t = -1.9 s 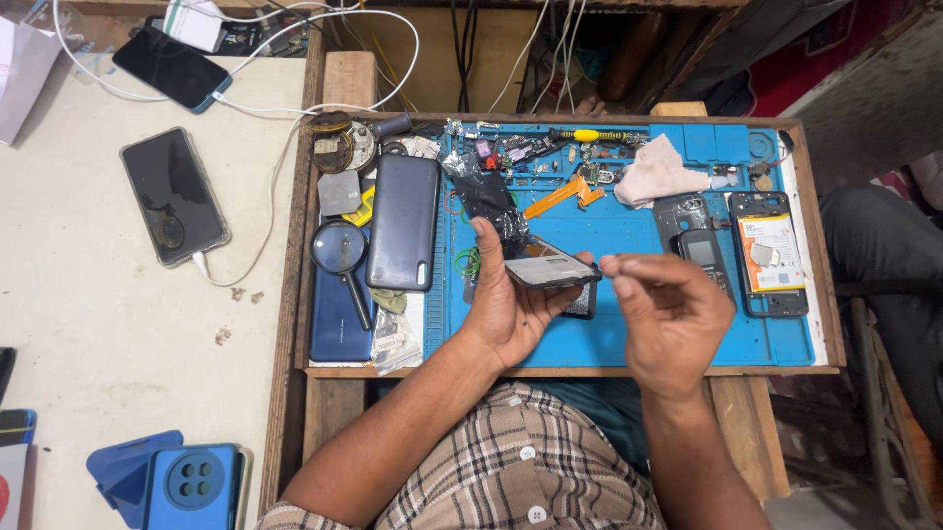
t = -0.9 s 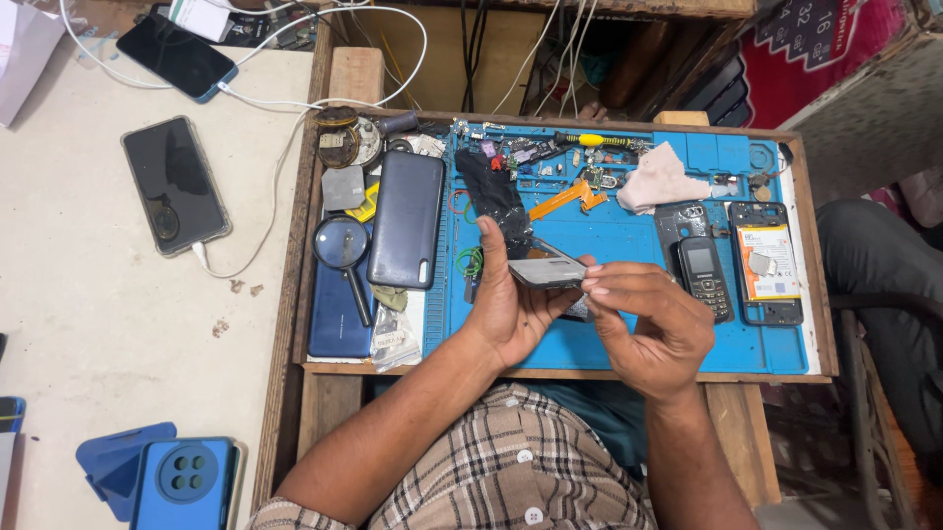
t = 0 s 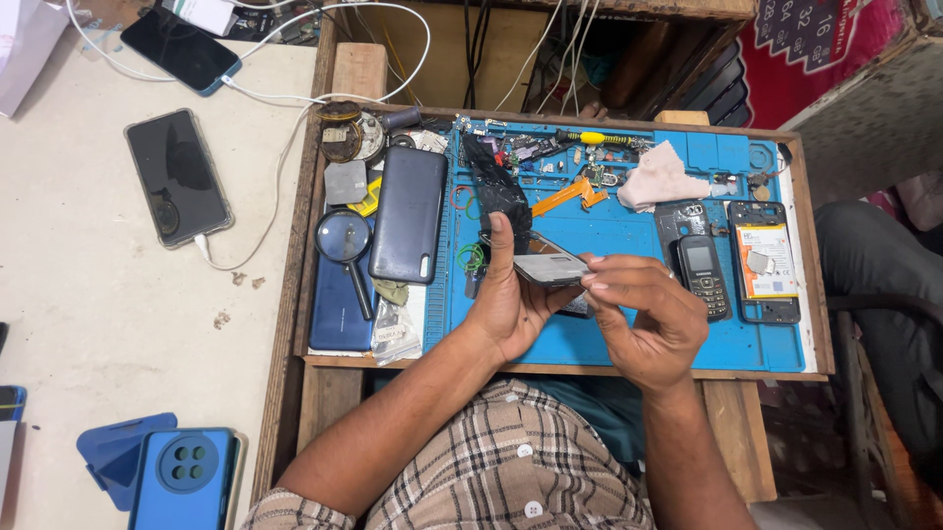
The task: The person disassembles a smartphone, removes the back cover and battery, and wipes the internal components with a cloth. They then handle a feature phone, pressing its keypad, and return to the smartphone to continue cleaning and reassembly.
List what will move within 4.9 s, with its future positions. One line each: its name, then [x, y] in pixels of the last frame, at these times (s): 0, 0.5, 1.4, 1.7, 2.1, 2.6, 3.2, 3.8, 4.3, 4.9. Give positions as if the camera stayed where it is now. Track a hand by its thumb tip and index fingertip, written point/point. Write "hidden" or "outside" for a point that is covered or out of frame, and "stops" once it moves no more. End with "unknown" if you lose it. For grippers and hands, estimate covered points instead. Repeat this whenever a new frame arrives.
opened smartphone with exposed internals: [545, 259] [541, 262] [542, 258] [540, 256] [542, 258] [544, 262] [541, 266] [544, 261] [560, 259] [542, 282]
black keypad feature phone: [701, 277] [701, 277] [701, 277] [701, 277] [701, 277] [701, 277] [701, 277] [701, 277] [719, 282] [721, 294]
left hand: [487, 219]/[562, 246] [480, 223]/[557, 248] [479, 220]/[561, 244] [478, 221]/[560, 247] [482, 223]/[560, 247] [487, 225]/[560, 246] [496, 227]/[555, 246] [578, 311]/[575, 231] [565, 308]/[558, 223] [543, 335]/[550, 248]
right hand: [585, 291]/[595, 288] [585, 296]/[592, 290] [587, 290]/[598, 286] [579, 290]/[589, 284] [579, 291]/[584, 287] [592, 299]/[593, 293] [598, 307]/[598, 300] [660, 305]/[658, 294] [680, 311]/[711, 280] [709, 319]/[751, 285]

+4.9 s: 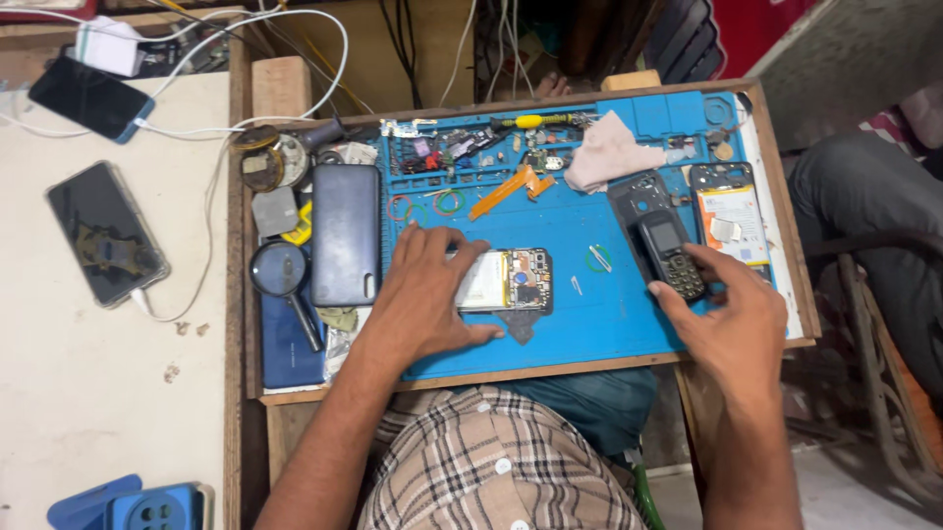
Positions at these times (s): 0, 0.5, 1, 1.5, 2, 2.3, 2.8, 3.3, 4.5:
opened smartphone with exposed internals: [486, 280] [490, 236] [474, 218] stops
black keypad feature phone: [670, 256] [655, 262] [546, 273] [470, 273] [559, 359] [577, 374] [612, 417] [607, 415] [578, 420]
dark blue power bank: [346, 236] [346, 236] [346, 236] [346, 236] [346, 236] [346, 236] [346, 236] [334, 228] [344, 195]
small silver scalpel blade: [600, 258] [600, 258] [600, 258] [600, 258] [601, 227] [488, 264] hidden hidden hidden
left hand: [491, 336]/[482, 247] [498, 275]/[486, 206] [546, 299]/[539, 241] [468, 262]/[494, 260] [548, 375]/[550, 352] [552, 386]/[557, 351] [560, 424]/[586, 393] [570, 450]/[587, 407] [559, 421]/[574, 388]
right hand: [656, 287]/[692, 246] [645, 292]/[671, 257] [549, 313]/[568, 279] [600, 275]/[607, 255] [598, 236]/[604, 234] [502, 273]/[495, 259] [371, 314]/[373, 279] [355, 293]/[331, 261] [372, 289]/[372, 276]

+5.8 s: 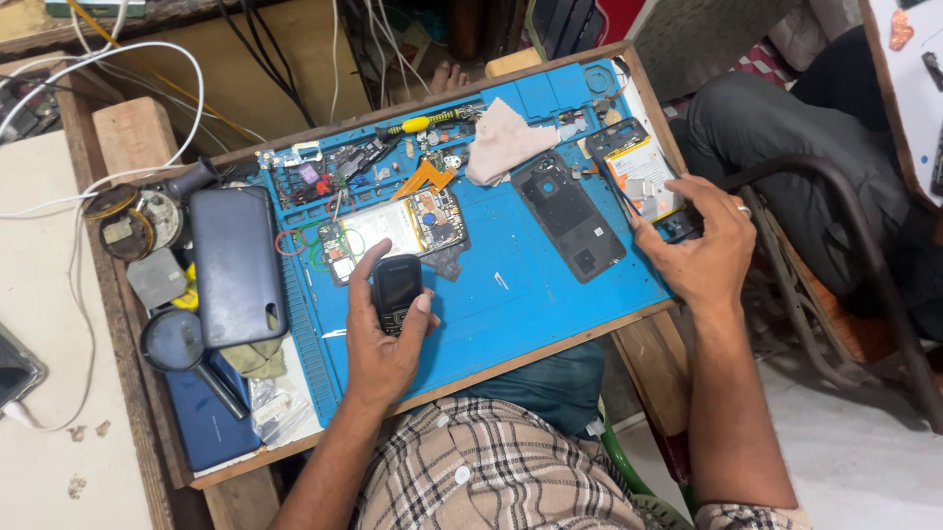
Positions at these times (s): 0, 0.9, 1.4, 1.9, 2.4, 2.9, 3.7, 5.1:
black keypad feature phone: [398, 294] [404, 304] [401, 299] [405, 297] [411, 302] [407, 302] [401, 294] [412, 272]
black smartphone frame: [644, 180] [595, 208] [636, 175] [616, 148] [628, 177] stops
orange and white phone battery: [647, 180] [597, 234] [602, 229] stops
left hand: [425, 297]/[389, 244] [430, 306]/[394, 251] [427, 303]/[392, 247] [429, 305]/[395, 245] [436, 306]/[397, 245] [434, 306]/[395, 248] [418, 295]/[370, 236] [407, 298]/[368, 228]
right hand: [639, 221]/[674, 187] [602, 257]/[635, 222] [624, 224]/[659, 196] [577, 169]/[581, 156] [569, 171]/[574, 162] [605, 108]/[605, 93] [619, 272]/[652, 185] [431, 310]/[429, 285]

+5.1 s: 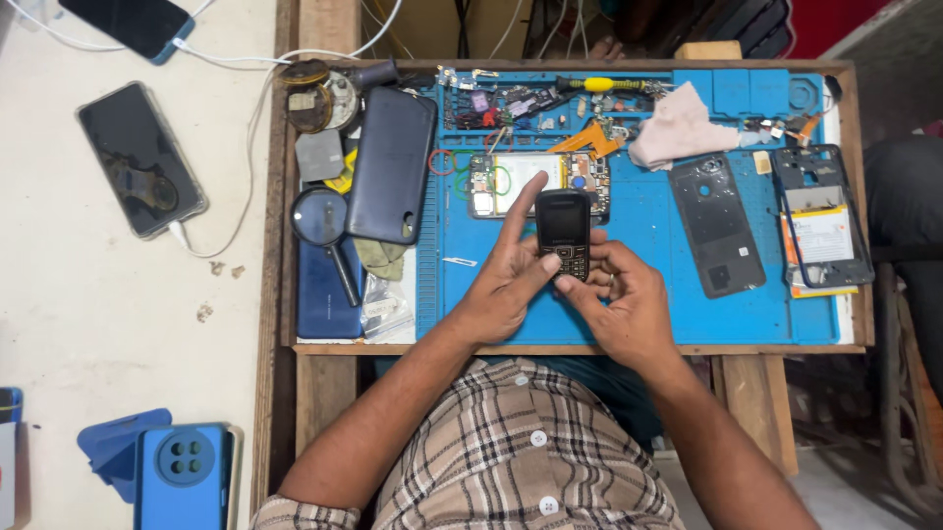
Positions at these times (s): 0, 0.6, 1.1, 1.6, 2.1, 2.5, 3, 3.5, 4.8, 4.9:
black keypad feature phone: [563, 236] [574, 240] [570, 246] [571, 251] [572, 249] [569, 248] [568, 246] [566, 240] [597, 225] [594, 227]
left hand: [557, 258]/[542, 177] [577, 265]/[562, 183] [569, 264]/[550, 178] [568, 267]/[555, 182] [569, 268]/[556, 182] [556, 261]/[553, 184] [556, 255]/[554, 186] [552, 252]/[548, 185] [542, 347]/[526, 326] [527, 376]/[503, 343]
right hand: [561, 279]/[566, 254] [589, 260]/[581, 266] [586, 267]/[575, 259] [584, 268]/[583, 266] [587, 266]/[584, 263] [585, 266]/[578, 260] [577, 263]/[573, 252] [558, 277]/[568, 234] [574, 267]/[590, 232] [574, 268]/[591, 230]

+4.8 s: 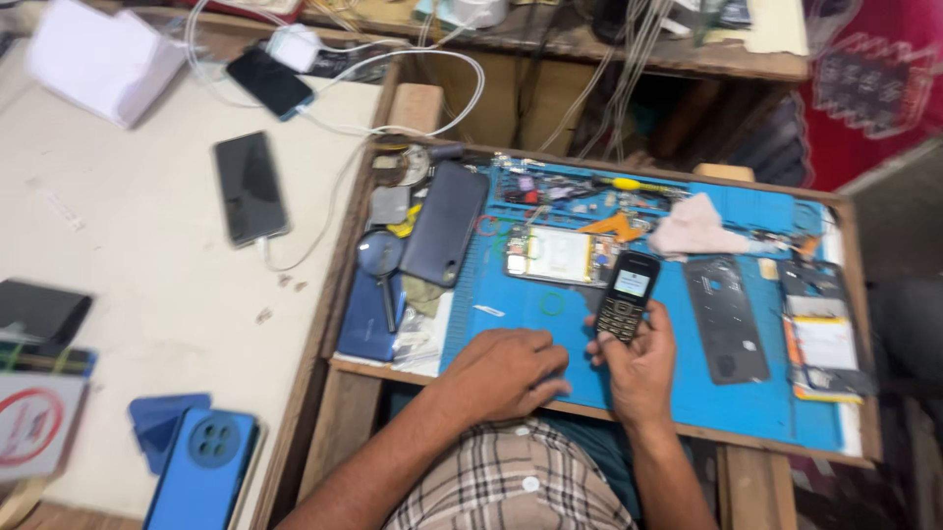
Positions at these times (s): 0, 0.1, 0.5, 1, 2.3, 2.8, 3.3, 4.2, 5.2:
black keypad feature phone: [626, 297] [623, 298] [617, 301] [615, 307] [628, 289] [624, 288] [622, 275] [603, 278] [609, 275]
left hand: [563, 394]/[551, 373] [546, 419]/[528, 385] [519, 385]/[521, 378] [525, 415]/[521, 389] [606, 298]/[616, 260] [607, 304]/[614, 272] [625, 306]/[606, 224] [605, 289]/[600, 232] [614, 305]/[597, 226]
right hand: [602, 331]/[620, 303] [601, 332]/[620, 301] [598, 333]/[613, 303] [598, 337]/[611, 307] [629, 312]/[619, 291] [626, 311]/[617, 292] [624, 320]/[634, 272] [620, 319]/[621, 287] [629, 317]/[629, 290]

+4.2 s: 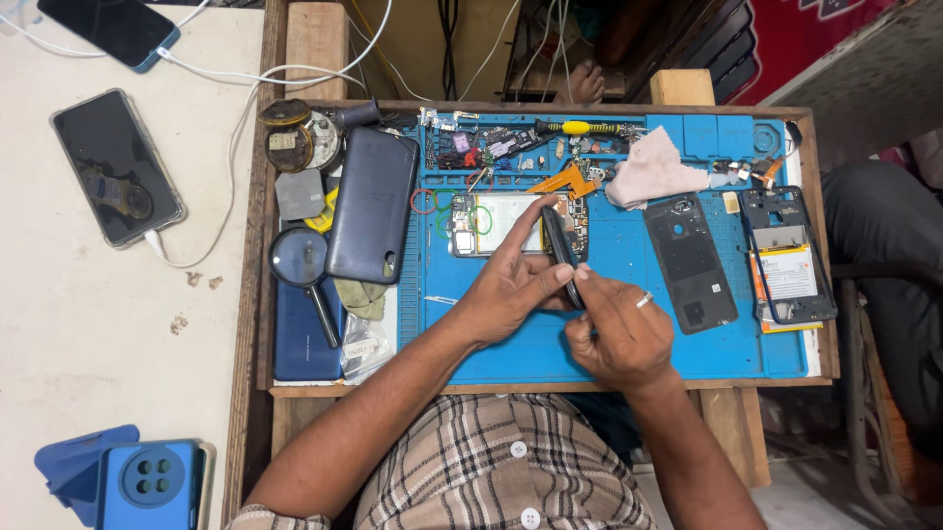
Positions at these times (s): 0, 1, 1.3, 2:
black keypad feature phone: [561, 255] [567, 251] [567, 245] [700, 216]
left hand: [565, 269]/[552, 195] [577, 286]/[547, 191] [578, 285]/[535, 186] [579, 158]/[599, 117]
right hand: [585, 300]/[583, 266] [594, 296]/[592, 269] [584, 283]/[595, 256] [729, 243]/[737, 227]

